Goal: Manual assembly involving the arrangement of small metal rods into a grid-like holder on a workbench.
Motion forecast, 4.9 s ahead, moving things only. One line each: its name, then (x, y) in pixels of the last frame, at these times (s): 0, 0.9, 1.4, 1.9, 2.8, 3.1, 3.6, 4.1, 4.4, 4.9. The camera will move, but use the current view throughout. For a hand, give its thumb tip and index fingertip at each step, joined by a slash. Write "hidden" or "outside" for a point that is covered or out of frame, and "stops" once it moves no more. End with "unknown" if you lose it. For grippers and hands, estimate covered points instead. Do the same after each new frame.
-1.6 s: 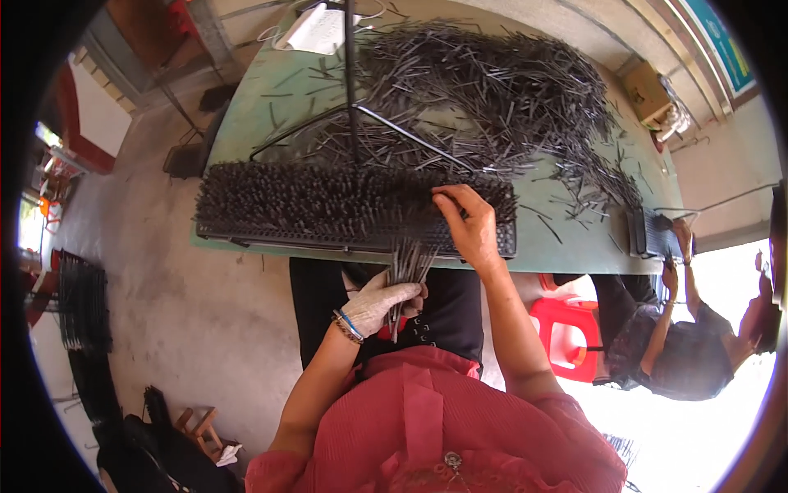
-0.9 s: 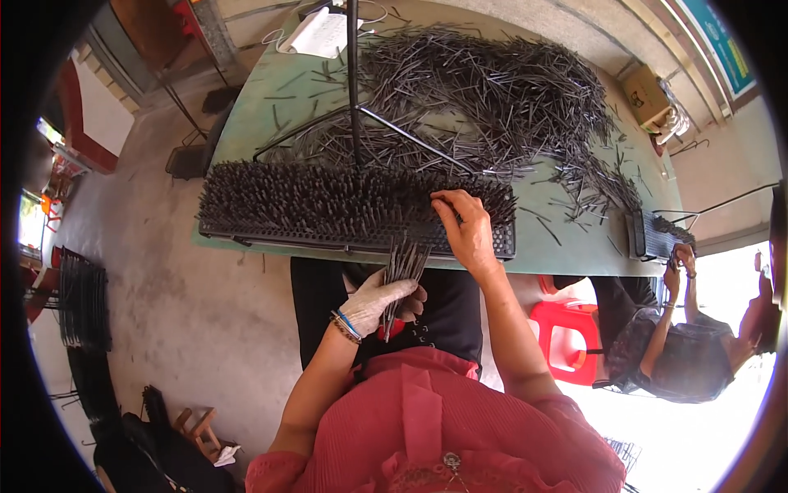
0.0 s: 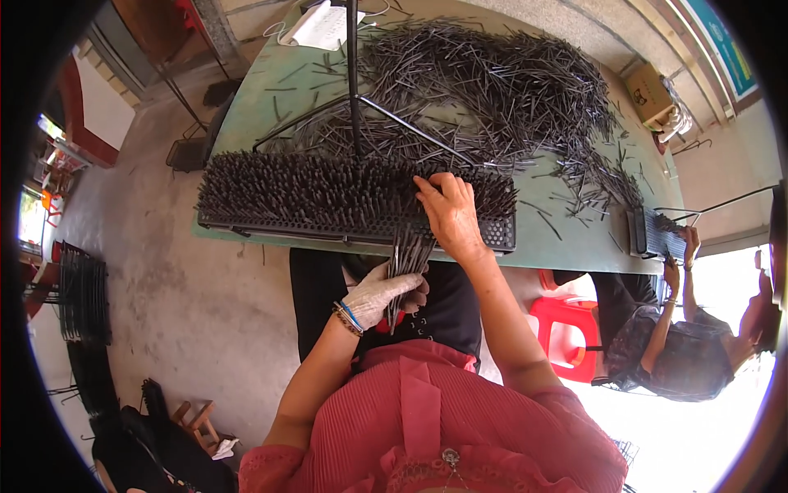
bundle of thin dark metal rods: (405, 265) (406, 263) (408, 259) (407, 259) (411, 258) (416, 259) (412, 259) (415, 256) (422, 261) (422, 265)
left hand: (418, 278)/(423, 272) (420, 275)/(427, 268) (417, 266)/(425, 263) (421, 268)/(424, 268) (423, 268)/(430, 267) (426, 267)/(432, 268) (423, 267)/(431, 267) (426, 265)/(434, 264) (433, 271)/(439, 270) (436, 268)/(441, 268)
right hand: (424, 198)/(418, 179) (459, 217)/(455, 213) (446, 201)/(447, 189) (441, 203)/(442, 188) (474, 210)/(467, 205) (469, 198)/(467, 189) (459, 206)/(459, 192) (450, 241)/(452, 234) (452, 240)/(448, 244) (495, 209)/(493, 205)

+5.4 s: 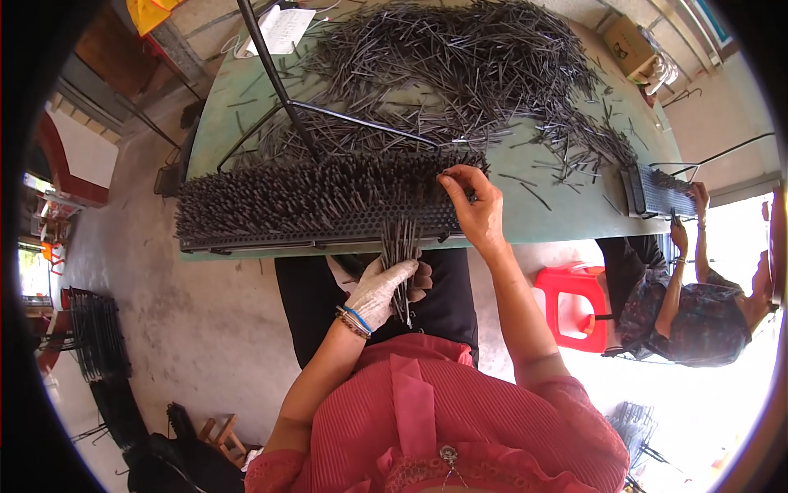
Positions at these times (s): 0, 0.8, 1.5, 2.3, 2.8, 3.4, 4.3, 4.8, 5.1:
bundle of thin dark metal rods: (400, 256) (398, 255) (398, 254) (408, 259) (407, 258) (404, 255) (400, 253) (391, 249) (383, 243)
left hand: (411, 263)/(418, 257) (409, 262)/(416, 258) (410, 258)/(418, 255) (423, 269)/(429, 266) (422, 261)/(426, 254) (418, 260)/(424, 253) (414, 257)/(421, 255) (404, 251)/(414, 248) (396, 239)/(406, 237)
right hand: (445, 182)/(450, 172) (436, 186)/(440, 172) (438, 193)/(438, 179) (438, 226)/(438, 224) (474, 184)/(474, 178) (461, 190)/(464, 181) (454, 197)/(457, 188) (449, 234)/(447, 217) (421, 317)/(399, 306)

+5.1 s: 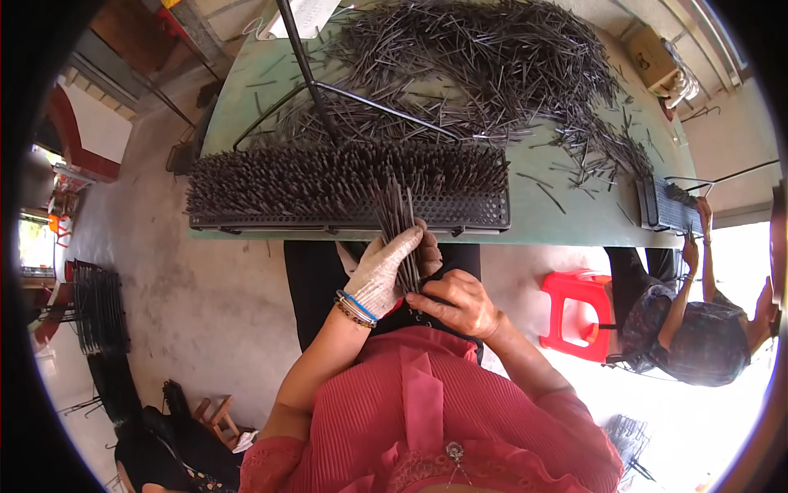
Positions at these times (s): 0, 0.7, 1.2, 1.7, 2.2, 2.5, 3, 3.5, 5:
bundle of thin dark metal rods: (399, 232) (382, 253) (373, 248) (368, 250) (384, 255) (383, 254) (382, 254) (386, 256) (395, 253)
thin dark metal rod: hidden hidden (390, 230) (407, 222) (407, 174) (404, 178) (403, 182) hidden hidden
left hand: (412, 229)/(422, 227) (397, 254)/(401, 255) (387, 249)/(395, 253) (386, 250)/(391, 254) (399, 260)/(405, 262) (396, 258)/(406, 260) (395, 262)/(402, 257) (398, 263)/(406, 257) (406, 253)/(411, 256)
right hand: (431, 310)/(410, 296) (412, 178)/(413, 163) (394, 224)/(394, 202) (416, 205)/(416, 192) (409, 181)/(410, 164) (407, 185)/(407, 170) (410, 188)/(410, 172) (402, 187)/(402, 172) (426, 213)/(423, 209)

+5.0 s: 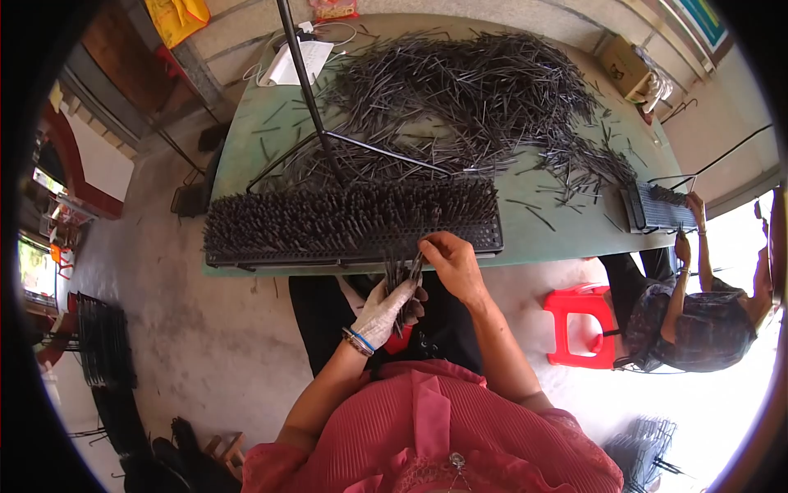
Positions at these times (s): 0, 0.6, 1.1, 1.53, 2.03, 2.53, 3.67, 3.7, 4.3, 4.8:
bundle of thin dark metal rods: (400, 282) (397, 288) (396, 284) (394, 282) (394, 286) (403, 284) (382, 280) stops
thin dark metal rod: (417, 263) (428, 225) (417, 235) hidden hidden hidden hidden hidden hidden hidden
thin dark metal rod: hidden hidden hidden hidden hidden hidden (411, 246) (411, 241) (376, 218) (369, 221)
left hand: (410, 281)/(415, 284) (408, 287)/(412, 289) (403, 282)/(411, 286) (403, 282)/(408, 288) (406, 283)/(409, 292) (418, 286)/(421, 286) (398, 286)/(402, 284) (396, 285)/(401, 284) (396, 292)/(402, 293) (396, 293)/(400, 290)
right hand: (425, 244)/(422, 241) (437, 206)/(438, 199) (425, 219)/(426, 210) (413, 226)/(411, 214) (419, 221)/(419, 210) (446, 216)/(449, 203) (419, 231)/(418, 229) (422, 222)/(421, 218) (374, 218)/(378, 208) (371, 224)/(374, 214)

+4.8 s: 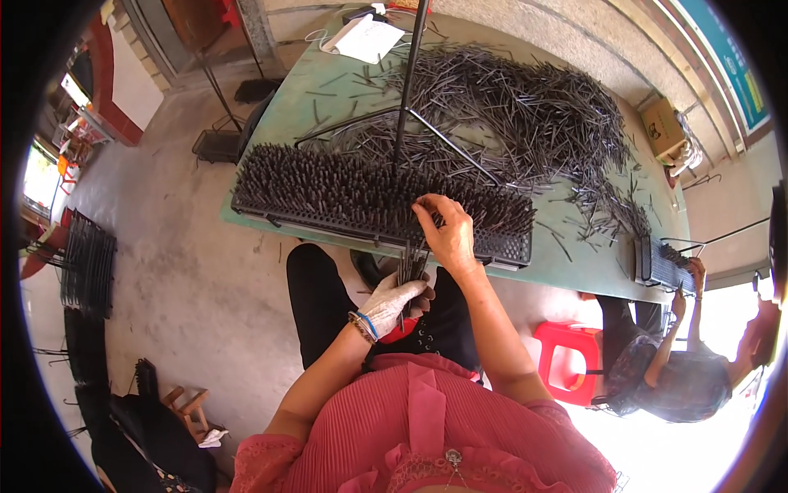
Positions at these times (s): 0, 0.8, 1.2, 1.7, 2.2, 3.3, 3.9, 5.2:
right hand: (418, 209)/(424, 200) (422, 213)/(424, 194) (430, 208)/(433, 188) (428, 214)/(425, 198) (441, 238)/(439, 238) (456, 215)/(461, 206) (441, 221)/(443, 212) (441, 215)/(441, 206)

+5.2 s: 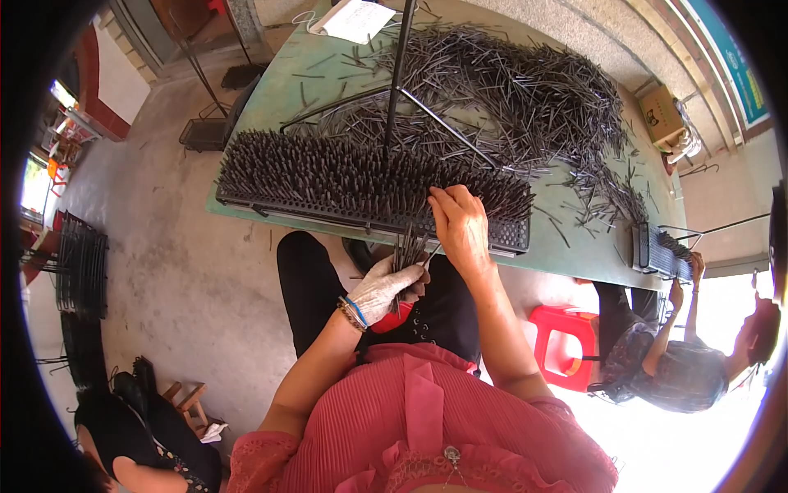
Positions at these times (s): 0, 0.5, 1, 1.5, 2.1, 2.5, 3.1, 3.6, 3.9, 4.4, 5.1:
bundle of thin dark metal rods: (406, 256) (401, 265) (410, 264) (406, 263) (406, 263) (404, 264) (407, 265) (411, 262) (418, 265) (264, 317) (295, 296)
thin dark metal rod: hidden hidden (425, 252) (453, 201) (452, 203) (451, 207) (446, 202) hidden hidden hidden hidden
left hand: (419, 267)/(424, 265) (415, 273)/(421, 265) (424, 272)/(430, 264) (421, 269)/(427, 267) (420, 269)/(426, 267) (417, 270)/(424, 268) (418, 271)/(427, 268) (419, 267)/(430, 263) (426, 270)/(435, 267) (273, 316)/(271, 311) (309, 299)/(311, 295)
right hand: (435, 200)/(435, 191) (432, 203)/(431, 191) (426, 240)/(429, 240) (461, 196)/(463, 191) (462, 198)/(463, 193) (467, 200)/(472, 196) (446, 207)/(454, 199) (459, 201)/(471, 181) (461, 205)/(472, 187) (467, 199)/(477, 183) (467, 205)/(478, 188)

